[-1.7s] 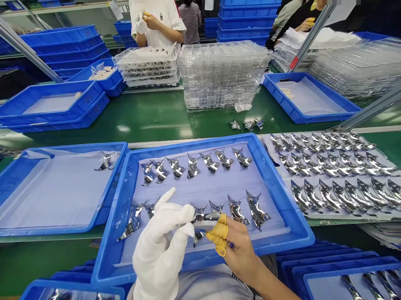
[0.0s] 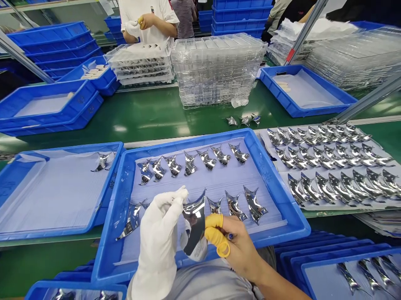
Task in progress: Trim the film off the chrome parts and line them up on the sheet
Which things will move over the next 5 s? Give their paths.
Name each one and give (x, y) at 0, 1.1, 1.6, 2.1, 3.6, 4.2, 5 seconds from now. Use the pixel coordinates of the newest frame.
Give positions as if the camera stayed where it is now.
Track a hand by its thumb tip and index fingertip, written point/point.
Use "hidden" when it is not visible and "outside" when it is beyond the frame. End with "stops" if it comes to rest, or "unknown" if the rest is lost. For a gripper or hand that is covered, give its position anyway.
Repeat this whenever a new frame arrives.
curved chrome part: (194, 222) (202, 227) (199, 232) (201, 216) hidden hidden (175, 209)
curved chrome part: (197, 211) (197, 211) (197, 211) (197, 211) (197, 211) (206, 216) (213, 202)
slim trimming knife: (227, 235) (232, 221) (231, 222) (232, 235) (229, 232) (232, 231) (227, 224)
right hand: (205, 228)/(208, 244) (205, 221)/(212, 228) (202, 212)/(212, 228) (211, 226)/(221, 243) (222, 198)/(215, 205) (221, 196)/(218, 206) (208, 217)/(211, 229)

